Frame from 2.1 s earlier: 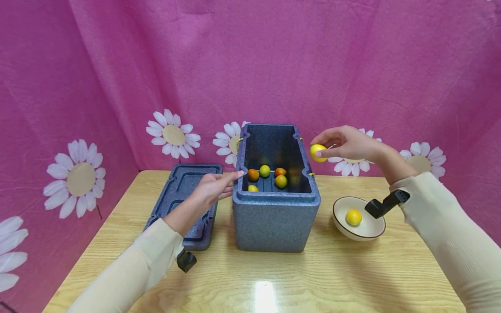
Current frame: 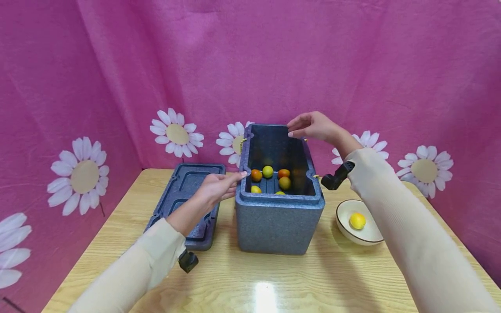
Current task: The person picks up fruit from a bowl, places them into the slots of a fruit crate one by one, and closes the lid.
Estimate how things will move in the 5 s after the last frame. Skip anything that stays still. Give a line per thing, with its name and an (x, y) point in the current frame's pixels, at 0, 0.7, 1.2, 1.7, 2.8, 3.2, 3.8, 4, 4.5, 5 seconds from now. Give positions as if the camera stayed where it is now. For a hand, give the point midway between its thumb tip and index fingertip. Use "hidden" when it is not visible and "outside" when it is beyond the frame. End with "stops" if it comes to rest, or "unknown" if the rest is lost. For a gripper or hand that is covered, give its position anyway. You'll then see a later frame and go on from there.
right hand: (290, 133) (324, 169) (341, 198) (354, 213) (348, 225) stops

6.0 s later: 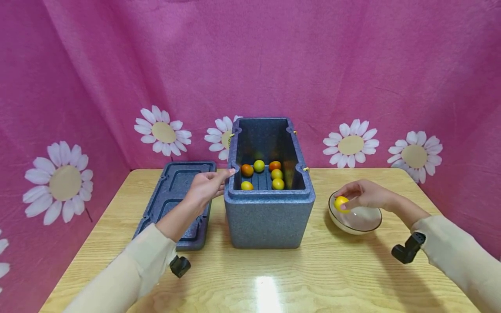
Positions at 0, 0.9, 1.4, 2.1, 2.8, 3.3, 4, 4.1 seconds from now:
yellow round fruit: (342, 204) (333, 192) (329, 185) (323, 174) (320, 163) (316, 155) (296, 146) (293, 144)
right hand: (336, 201) (328, 190) (325, 184) (319, 173) (317, 161) (312, 154) (294, 144) (291, 143)

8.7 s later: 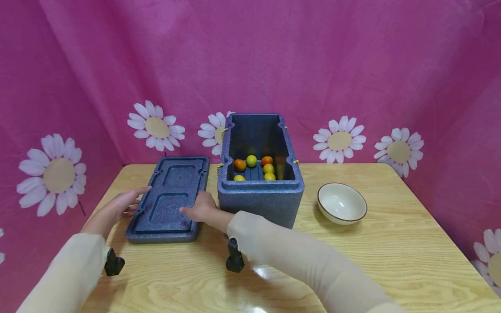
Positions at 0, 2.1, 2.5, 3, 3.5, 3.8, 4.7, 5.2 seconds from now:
blue-gray foam crate lid: (173, 195) (161, 158) (178, 148) (207, 141) (232, 137) (248, 136) (262, 120) hidden
left hand: (151, 190) (144, 167) (158, 157) (182, 149) (202, 142) (214, 137) (226, 126) unknown
right hand: (197, 198) (190, 160) (214, 146) (248, 136) (276, 139) (289, 139) (303, 129) unknown

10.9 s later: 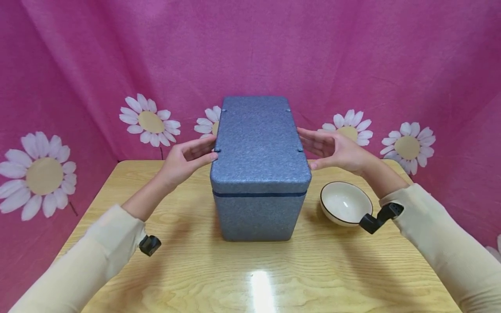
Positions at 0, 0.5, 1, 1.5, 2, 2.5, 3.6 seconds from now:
left hand: (221, 148) (220, 149) (221, 149) (232, 151) (236, 165) (235, 147) unknown
right hand: (304, 148) (302, 149) (303, 149) (294, 149) (293, 158) (292, 143) unknown

